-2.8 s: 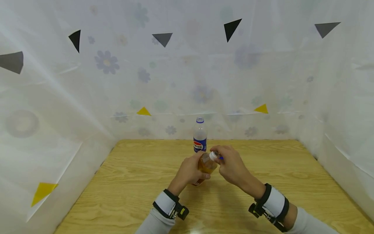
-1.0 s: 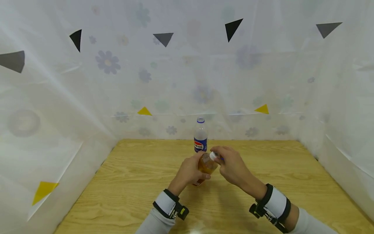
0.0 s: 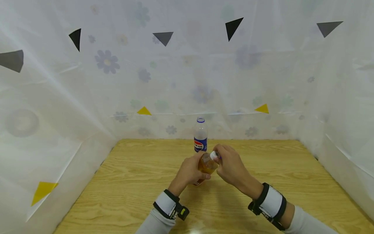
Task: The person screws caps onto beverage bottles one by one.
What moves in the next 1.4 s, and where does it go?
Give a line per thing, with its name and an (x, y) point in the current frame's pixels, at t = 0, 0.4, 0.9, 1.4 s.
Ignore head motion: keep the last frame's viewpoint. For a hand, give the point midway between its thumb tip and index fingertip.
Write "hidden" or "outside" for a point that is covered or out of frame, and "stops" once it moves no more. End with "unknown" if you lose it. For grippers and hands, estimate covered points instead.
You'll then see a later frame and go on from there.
amber iced tea bottle: (204, 169) (204, 169) (204, 169) (196, 148)
white bottle cap: (214, 155) (214, 155) (214, 155) (202, 132)
left hand: (211, 165) (211, 166) (211, 165) (201, 144)

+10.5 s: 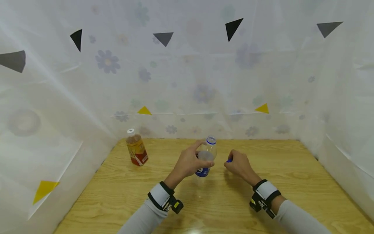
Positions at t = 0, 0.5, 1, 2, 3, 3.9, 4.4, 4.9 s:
blue bottle cap: (230, 161) (228, 152) (227, 142) (222, 140) (220, 144) stops
right hand: (230, 163) (229, 165) (227, 143) (222, 141) (220, 144) (218, 143) (222, 143) (222, 144)

